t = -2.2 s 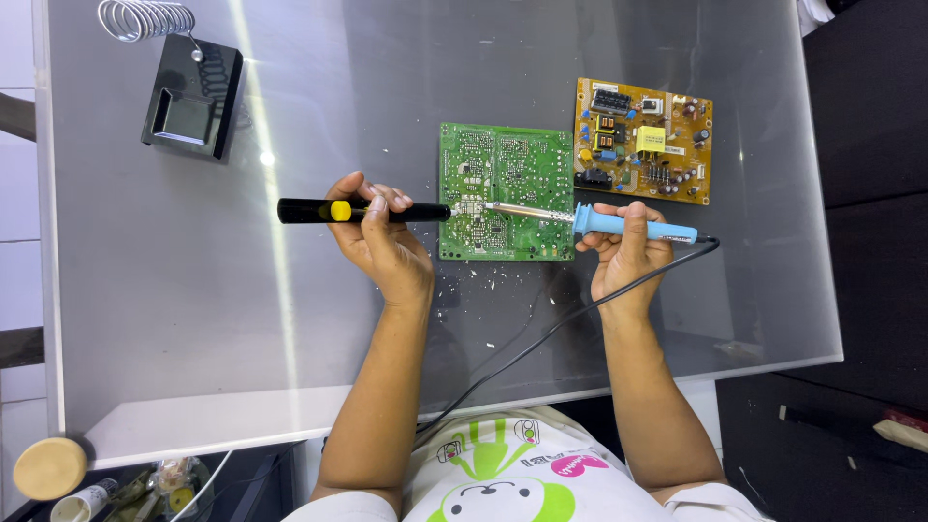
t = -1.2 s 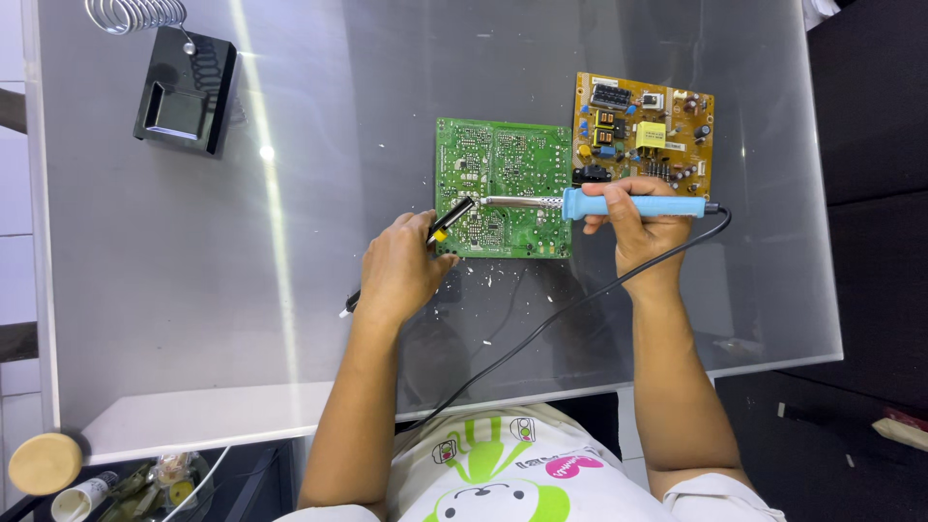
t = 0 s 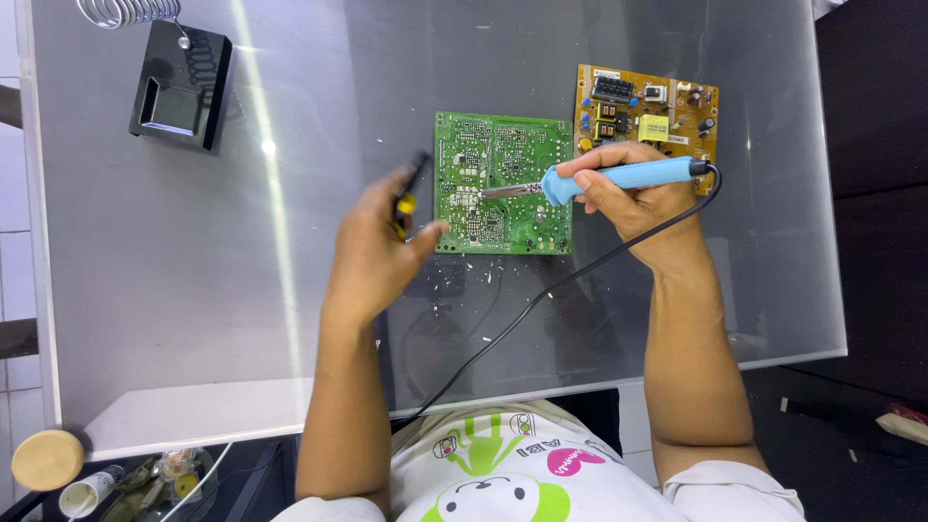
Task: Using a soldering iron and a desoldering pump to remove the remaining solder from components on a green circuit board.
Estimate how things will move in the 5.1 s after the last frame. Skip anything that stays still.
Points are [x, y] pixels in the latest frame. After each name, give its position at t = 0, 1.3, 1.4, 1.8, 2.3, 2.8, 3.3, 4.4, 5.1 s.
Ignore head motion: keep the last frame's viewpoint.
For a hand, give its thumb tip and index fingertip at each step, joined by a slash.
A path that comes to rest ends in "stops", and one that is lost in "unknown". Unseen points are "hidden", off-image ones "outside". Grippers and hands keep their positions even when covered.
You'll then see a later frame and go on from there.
blue soldering iron: [577, 181] [612, 222] [616, 223] [608, 228] [611, 228] [599, 225] [595, 226] stops
black and yellow desoldering pump: [402, 220] [384, 191] [364, 210] [320, 224] [337, 202] [347, 194] [356, 207] [409, 255] [407, 251]
left hand: [444, 231]/[410, 177] [368, 165]/[395, 140] [263, 231]/[392, 212] [277, 206]/[267, 176] [340, 186]/[306, 163] [361, 177]/[327, 150] [387, 188]/[366, 160] [452, 256]/[430, 206] [451, 256]/[433, 207]
right hand: [576, 170]/[576, 164] [658, 218]/[645, 209] [664, 221]/[650, 214] [654, 230]/[644, 227] [671, 225]/[644, 226] [657, 218]/[631, 221] [650, 219]/[627, 222] [638, 219]/[623, 222] [619, 215]/[611, 217]

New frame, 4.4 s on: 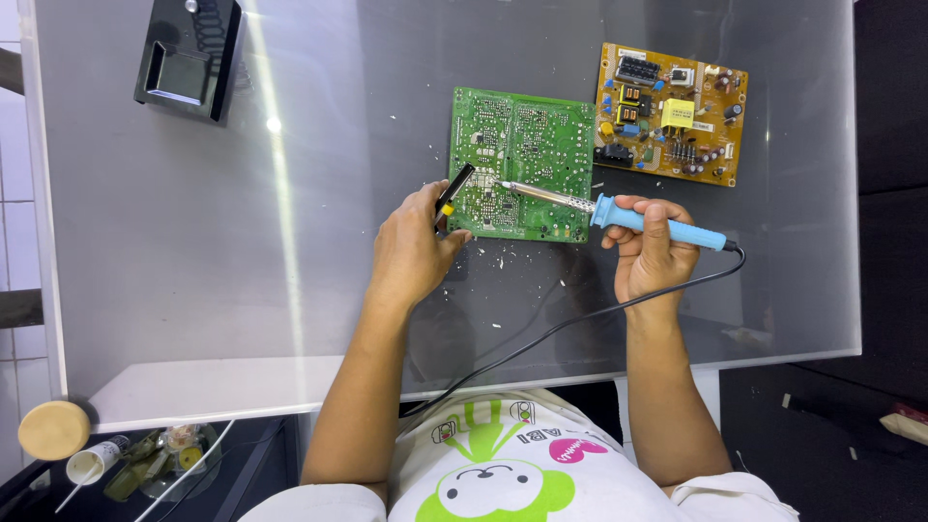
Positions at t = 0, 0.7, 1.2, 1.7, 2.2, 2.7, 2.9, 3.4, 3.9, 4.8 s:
black and yellow desoldering pump: [420, 236] [419, 233] [419, 234] [419, 234] [417, 234] [417, 234] [416, 234] [416, 232] [420, 199] [449, 133]
left hand: [464, 239]/[444, 186] [464, 239]/[446, 188] [464, 239]/[447, 189] [462, 241]/[445, 189] [462, 239]/[444, 187] [462, 239]/[445, 189] [462, 238]/[445, 188] [461, 239]/[445, 190] [461, 210]/[436, 155] [478, 125]/[449, 69]
right hand: [659, 207]/[643, 210] [640, 202]/[631, 204] [642, 207]/[631, 206] [642, 205]/[631, 205] [640, 206]/[628, 207] [640, 207]/[629, 206] [639, 207]/[625, 208] [636, 210]/[624, 214] [634, 210]/[622, 214] [651, 220]/[637, 216]

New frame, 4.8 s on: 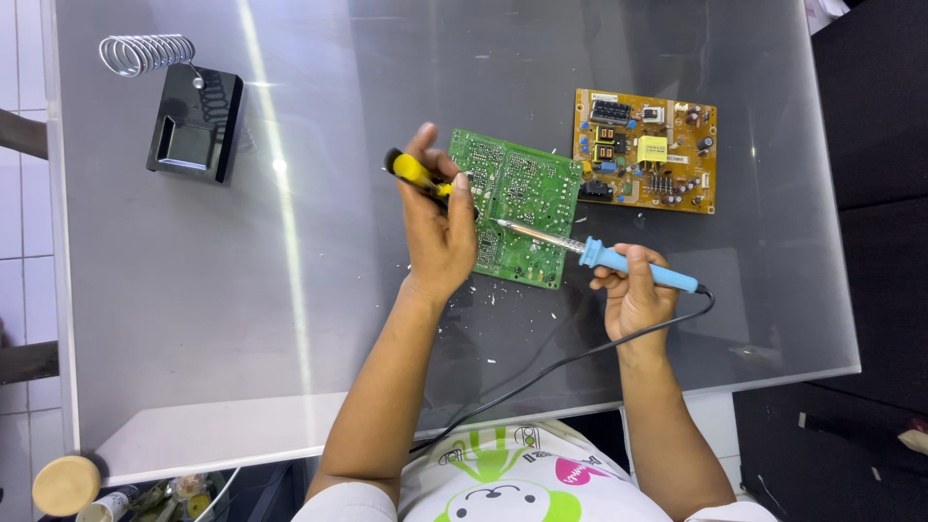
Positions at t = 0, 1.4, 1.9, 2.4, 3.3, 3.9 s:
blue soldering iron: [597, 254] [569, 263] [602, 248] [601, 259] [598, 248] [610, 212]
black and yellow desoldering pump: [432, 186] [339, 239] [384, 246] [425, 266] [432, 276] [432, 276]
left hand: [458, 177]/[428, 131] [269, 219]/[286, 198] [409, 204]/[398, 189] [454, 234]/[442, 218] [455, 249]/[453, 244] [455, 250]/[452, 243]
right hand: [634, 251]/[620, 248] [623, 263]/[601, 263] [663, 255]/[636, 250] [651, 260]/[629, 261] [643, 245]/[622, 251] [639, 195]/[629, 207]

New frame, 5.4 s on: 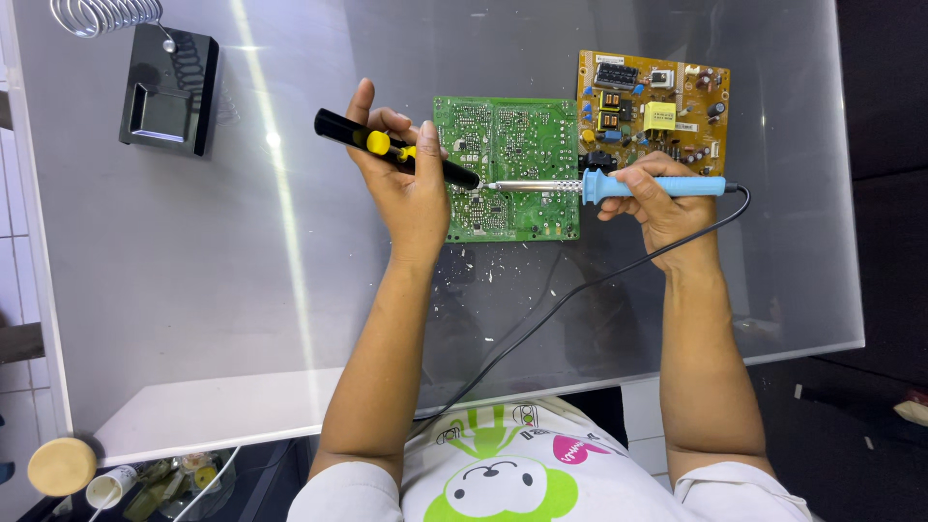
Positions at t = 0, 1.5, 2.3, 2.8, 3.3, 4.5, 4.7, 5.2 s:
blue soldering iron: [602, 186] [638, 226] [608, 190] [598, 182] [598, 164] [593, 143] stops
black and yellow desoldering pump: [400, 152] [324, 233] [327, 217] [389, 241] [400, 244] [386, 224] [323, 182] [384, 173]
left hand: [426, 129]/[364, 92] [210, 229]/[332, 249] [287, 213]/[325, 211] [446, 248]/[411, 197] [446, 251]/[429, 213] [433, 230]/[399, 188] [363, 179]/[311, 125] [402, 157]/[356, 124]
right hand: [631, 172]/[619, 180] [686, 232]/[671, 229] [664, 174]/[638, 182] [649, 158]/[627, 171] [635, 134]/[621, 151] [619, 108]/[612, 122] stops

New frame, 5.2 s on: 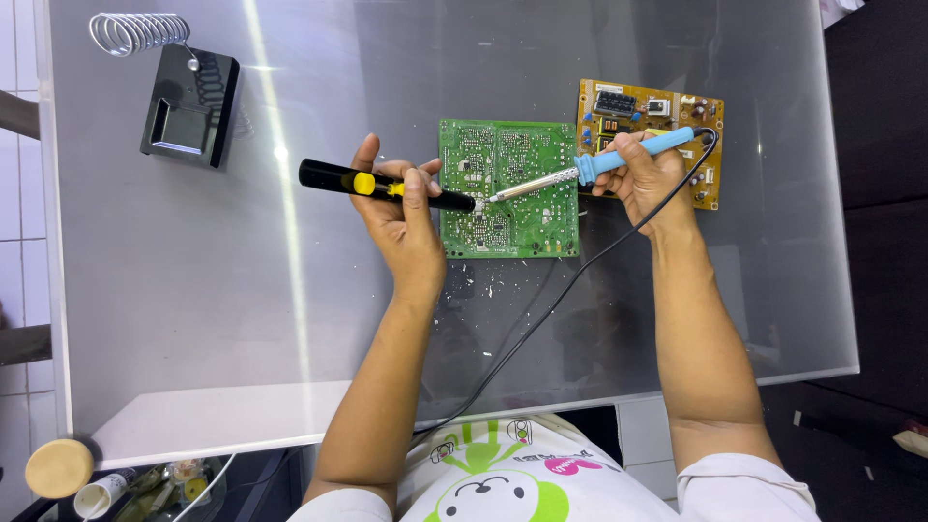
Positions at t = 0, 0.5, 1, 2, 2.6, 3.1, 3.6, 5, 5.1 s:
blue soldering iron: [593, 167] [594, 168] [619, 180] [631, 250] [612, 258] [607, 251] [590, 242] [583, 231] [585, 228]
black and yellow desoldering pump: [392, 188] [397, 186] [417, 186] [348, 221] [346, 209] [348, 184] [401, 231] [424, 254] [424, 254]
left hand: [409, 173]/[367, 142] [417, 171]/[376, 141] [442, 173]/[405, 139] [310, 198]/[315, 171] [335, 194]/[316, 173] [374, 179]/[349, 152] [438, 221]/[410, 189] [455, 262]/[438, 200] [455, 262]/[439, 198]
right hand: [619, 136]/[612, 149] [620, 137]/[612, 150] [660, 160]/[648, 166] [685, 248]/[664, 250] [670, 266]/[644, 261] [663, 258]/[636, 254] [642, 243]/[623, 244] [630, 227]/[614, 229] [625, 222]/[613, 227]

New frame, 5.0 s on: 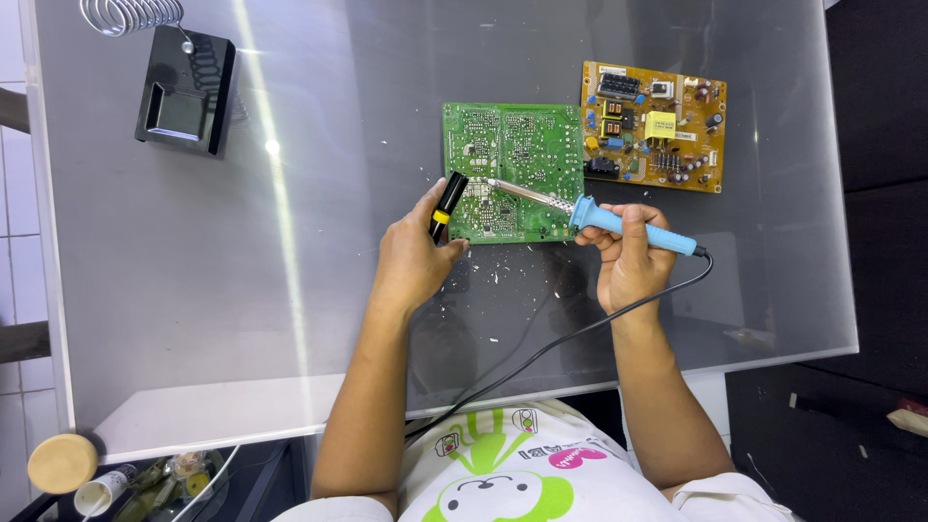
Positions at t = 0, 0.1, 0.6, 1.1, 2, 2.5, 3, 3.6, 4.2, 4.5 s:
blue soldering iron: [590, 215] [592, 212] [592, 187] [588, 174] [575, 236] [608, 233] [624, 233] [637, 237] [687, 240] [719, 243]
black and yellow desoldering pump: [429, 241] [430, 241] [430, 239] [405, 196] [398, 152] [428, 147] [359, 195] [381, 186] [454, 117] [520, 125]
green circuit board: [513, 173] [513, 173] [513, 173] [513, 173] [513, 173] [513, 173] [513, 173] [513, 173] [528, 149] [576, 77]
left hand: [461, 248]/[442, 185] [461, 248]/[443, 184] [460, 249]/[444, 184] [446, 195]/[411, 144] [421, 137]/[360, 101] [456, 138]/[413, 89] [247, 195]/[376, 214] [381, 126]/[379, 146] [486, 114]/[474, 113] [561, 114]/[550, 102]
right hand: [637, 210]/[620, 212] [632, 205]/[620, 210] [610, 170]/[609, 184] [598, 157]/[602, 168] [581, 247]/[587, 242] [631, 240]/[629, 239] [668, 245]/[653, 239] [682, 253]/[666, 245] [736, 264]/[720, 253] [768, 268]/[751, 260]

